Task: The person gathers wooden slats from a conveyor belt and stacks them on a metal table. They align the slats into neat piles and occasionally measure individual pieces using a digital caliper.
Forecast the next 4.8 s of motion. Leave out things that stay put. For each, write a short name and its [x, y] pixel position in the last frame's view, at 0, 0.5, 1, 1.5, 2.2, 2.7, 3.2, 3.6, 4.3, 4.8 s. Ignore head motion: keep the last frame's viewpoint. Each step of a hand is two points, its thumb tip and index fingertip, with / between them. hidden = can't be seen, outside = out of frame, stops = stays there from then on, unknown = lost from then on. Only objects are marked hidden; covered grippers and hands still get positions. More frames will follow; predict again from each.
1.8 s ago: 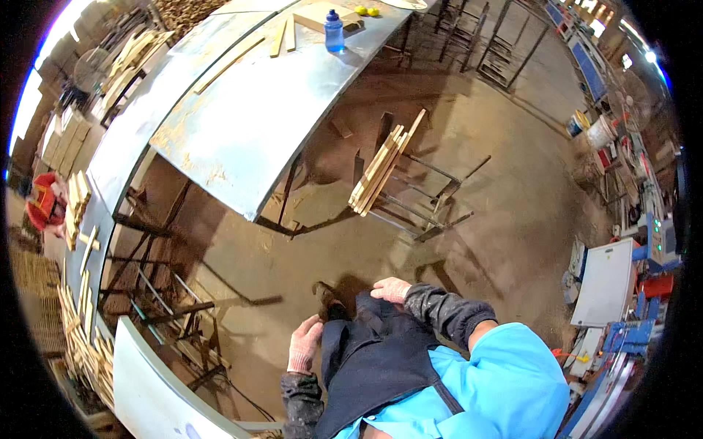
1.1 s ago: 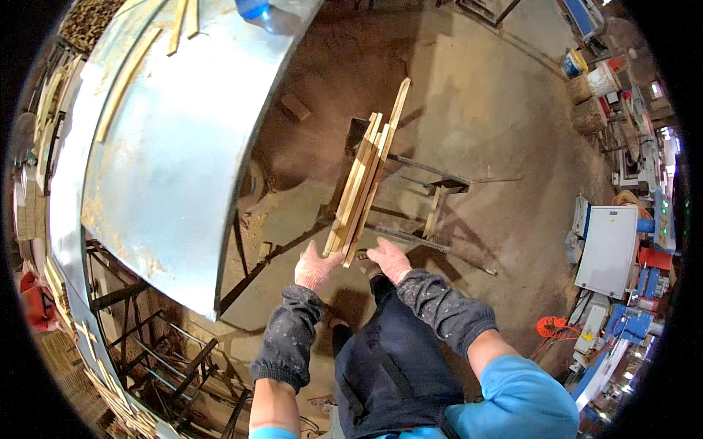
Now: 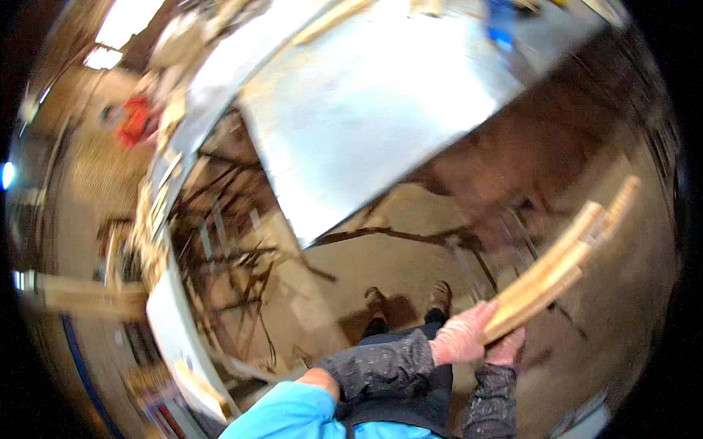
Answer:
small bundle of wooden slats: [546, 274] [309, 167] [179, 353] [176, 354] [190, 353] [198, 380] [205, 399] [206, 401] [195, 410] [200, 406]
flat row of wooden slats: [201, 390] [201, 390] [201, 390] [201, 390] [202, 390] [213, 402] [221, 417] [221, 417] [208, 426] [219, 419]
long wooden slat: [582, 255] [306, 96] [163, 345] [165, 348] [175, 347] [186, 373] [193, 395] [191, 395] outside [221, 432]
left hand: [483, 343]/[493, 300] [362, 336]/[307, 285] [201, 377]/[199, 365] [185, 363]/[192, 362] [209, 403]/[211, 400] [220, 408]/[225, 416] [231, 422]/[232, 428] [230, 421]/[231, 426] [223, 434]/[224, 432] [225, 426]/[227, 423]
right hand: [523, 314]/[510, 302] [360, 265]/[347, 230] [184, 356]/[187, 341] [185, 350]/[191, 346] [191, 358]/[196, 345] [204, 383]/[206, 372] [206, 399]/[210, 387] [206, 395]/[203, 377] outside/[225, 431] [207, 395]/[206, 383]

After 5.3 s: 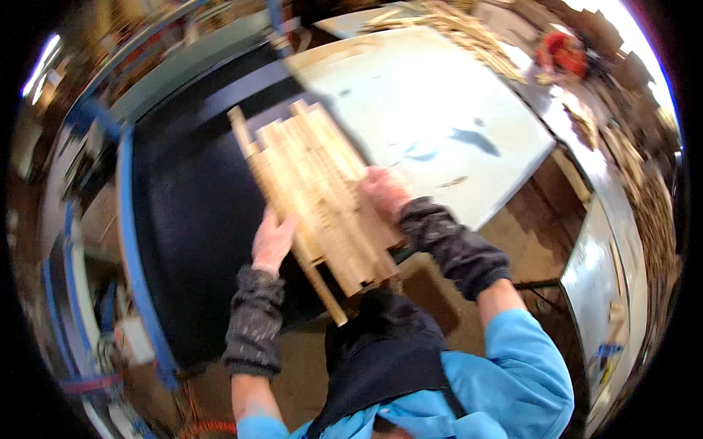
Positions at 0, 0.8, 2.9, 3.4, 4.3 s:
flat row of wooden slats: [311, 209] [297, 198] stops
left hand: [289, 217]/[280, 205] [294, 221]/[282, 202] [520, 180]/[513, 179] [538, 151]/[537, 153] [574, 121]/[568, 112]
right hand: [362, 188]/[363, 190] [441, 224]/[435, 206] [571, 203]/[569, 204] [575, 174]/[571, 179] [585, 133]/[588, 137]

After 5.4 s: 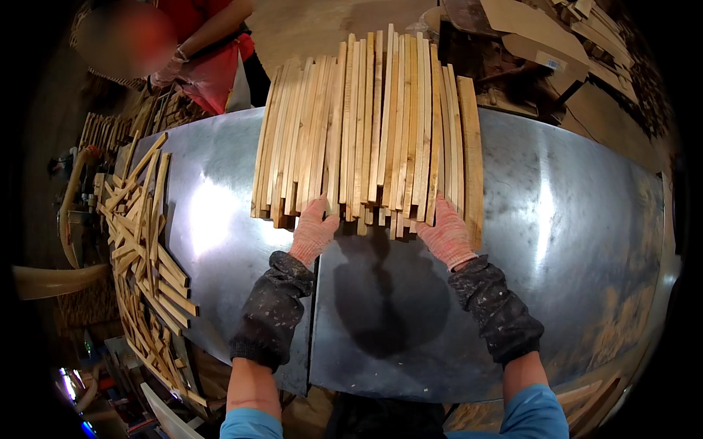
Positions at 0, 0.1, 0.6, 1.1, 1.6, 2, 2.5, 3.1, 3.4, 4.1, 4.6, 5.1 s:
medium bundle of wooden slats: [389, 123] [389, 124] [387, 134] [388, 254] [349, 309] [236, 381] [237, 409] [255, 376] [262, 369] [268, 379] stops
wide batch of wooden slats: [384, 165] [384, 165] [384, 165] [384, 165] [384, 165] [384, 165] [384, 165] [384, 165] [384, 165] [384, 165] [384, 165] [397, 143]
left hand: [337, 216]/[324, 194] [339, 216]/[325, 193] [360, 183]/[338, 182] [355, 293]/[349, 285] [343, 353]/[332, 326] [267, 405]/[260, 392] [263, 427]/[262, 418] [266, 386]/[271, 380] [279, 381]/[282, 377] [290, 399]/[294, 400] [315, 377]/[320, 369] [330, 235]/[302, 222]
right hand: [419, 224]/[441, 192] [418, 225]/[440, 193] [411, 187]/[438, 178] [420, 292]/[441, 267] [397, 326]/[410, 302] [271, 388]/[274, 361] [262, 410]/[266, 384] [265, 369]/[274, 355] [277, 363]/[285, 345] [297, 419]/[301, 403] [371, 366]/[385, 344] [468, 227]/[487, 213]

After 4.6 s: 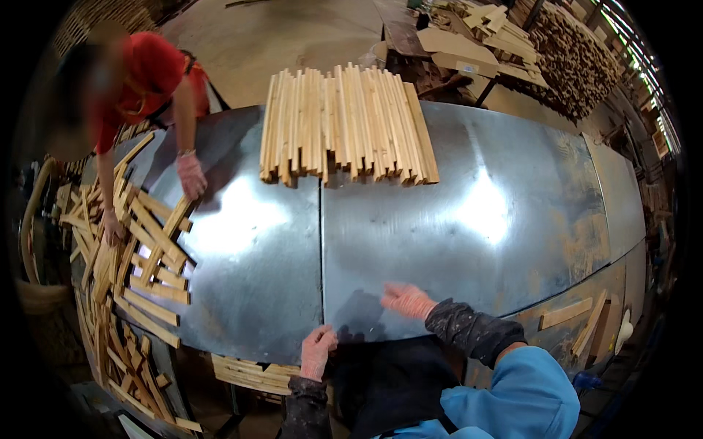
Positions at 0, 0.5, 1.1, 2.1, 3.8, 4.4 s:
wide batch of wooden slats: [368, 124] [366, 125] [355, 130] [387, 174] [411, 251] [411, 251]
single wooden slat: hidden hidden hidden hidden [428, 216] [442, 248]
left hand: [331, 333]/[332, 328] [324, 191]/[296, 189] [326, 179]/[292, 173] [355, 245]/[322, 225] [423, 285]/[409, 263] [415, 326]/[393, 296]
right hand: [383, 302]/[387, 284] [426, 174]/[437, 167] [416, 162]/[423, 157] [443, 202]/[453, 198] [431, 145]/[431, 123] [444, 278]/[421, 272]

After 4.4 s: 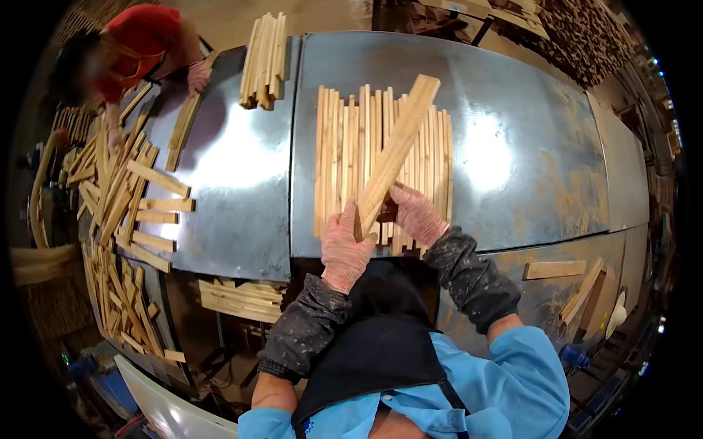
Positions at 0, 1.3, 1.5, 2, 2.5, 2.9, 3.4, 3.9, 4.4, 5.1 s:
single wooden slat: [397, 154] [93, 336] hidden hidden hidden hidden hidden hidden hidden hidden
single wooden slat: hidden hidden hidden hidden hidden hidden hidden [388, 163] [398, 148] [281, 254]
left hand: [370, 235]/[348, 200] [114, 342]/[119, 330] [160, 307]/[167, 295] [300, 248]/[302, 244] [307, 200]/[294, 190] [319, 186]/[305, 172] [386, 222]/[373, 191] [398, 229]/[380, 198] [399, 218]/[386, 195] [314, 279]/[313, 274]
right hand: [395, 180]/[378, 179] [327, 281]/[323, 271] [343, 278]/[340, 267] [419, 251]/[420, 241] [462, 194]/[473, 188] [442, 186]/[451, 174] [418, 141]/[421, 123] [391, 112]/[390, 98] [409, 85]/[424, 64] [389, 238]/[386, 227]

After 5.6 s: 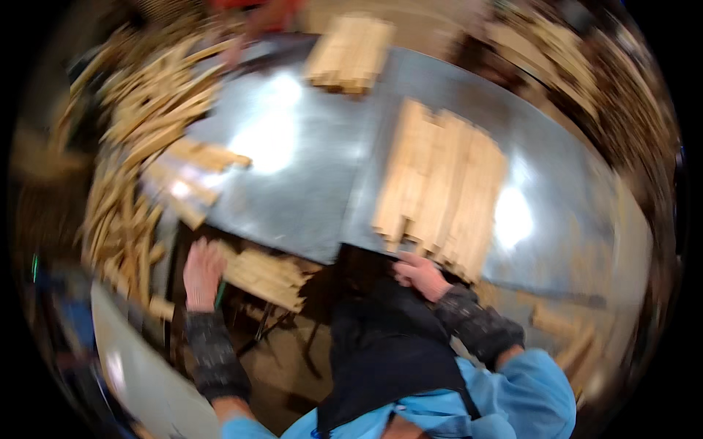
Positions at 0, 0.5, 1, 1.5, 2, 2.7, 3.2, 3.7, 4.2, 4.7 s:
left hand: [197, 248]/[209, 239] [367, 277]/[364, 277] [384, 277]/[376, 278] [369, 285]/[365, 284] [367, 291]/[364, 291] [370, 290]/[366, 291] [373, 290]/[370, 289] [382, 264]/[375, 259] [386, 248]/[376, 246] [390, 243]/[379, 243]
right hand: [400, 267]/[398, 265] [438, 283]/[437, 275] [467, 278]/[465, 273] [481, 255]/[484, 253] [476, 226]/[476, 226] stops

